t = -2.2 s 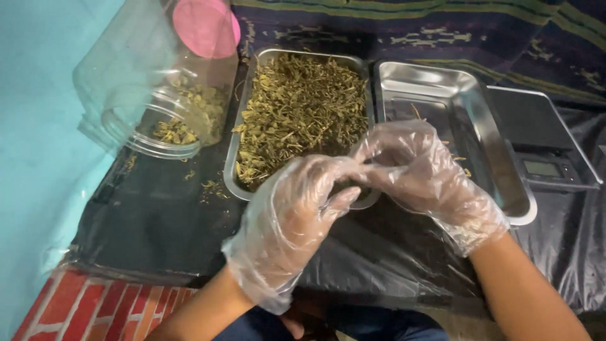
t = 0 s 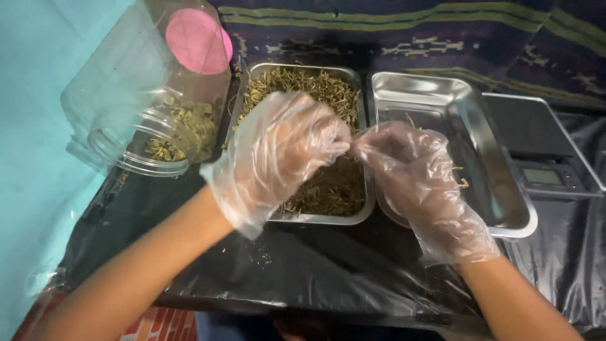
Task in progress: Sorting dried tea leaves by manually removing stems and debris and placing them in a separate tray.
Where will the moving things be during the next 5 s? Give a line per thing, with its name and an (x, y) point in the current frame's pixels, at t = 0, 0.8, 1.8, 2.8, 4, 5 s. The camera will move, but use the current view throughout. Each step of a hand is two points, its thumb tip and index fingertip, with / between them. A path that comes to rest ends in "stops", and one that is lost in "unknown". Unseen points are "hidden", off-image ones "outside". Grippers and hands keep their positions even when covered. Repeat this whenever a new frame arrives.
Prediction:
small dried tea stem: (352, 144) (339, 158) (338, 169) hidden (337, 146) (323, 146)
left hand: (316, 135)/(315, 137) (307, 126)/(290, 145) (318, 142)/(305, 152) (308, 136)/(299, 140) (300, 144)/(296, 139) (316, 137)/(318, 130)
right hand: (357, 151)/(356, 150) (364, 168)/(364, 148) (348, 168)/(351, 167) (348, 185)/(346, 183) (342, 147)/(342, 143) (332, 154)/(327, 148)

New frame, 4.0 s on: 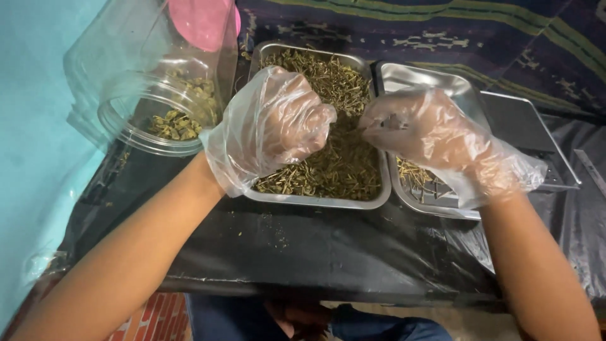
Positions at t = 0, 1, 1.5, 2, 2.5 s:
small dried tea stem: (359, 129) (353, 127) (361, 120) (377, 118) hidden
left hand: (328, 123)/(323, 119) (347, 117)/(351, 109) (342, 103)/(347, 96) (342, 104)/(342, 100) (335, 95)/(340, 94)
right hand: (365, 130)/(362, 126) (361, 135)/(357, 129) (370, 130)/(369, 123) (382, 128)/(378, 127) (446, 129)/(439, 126)

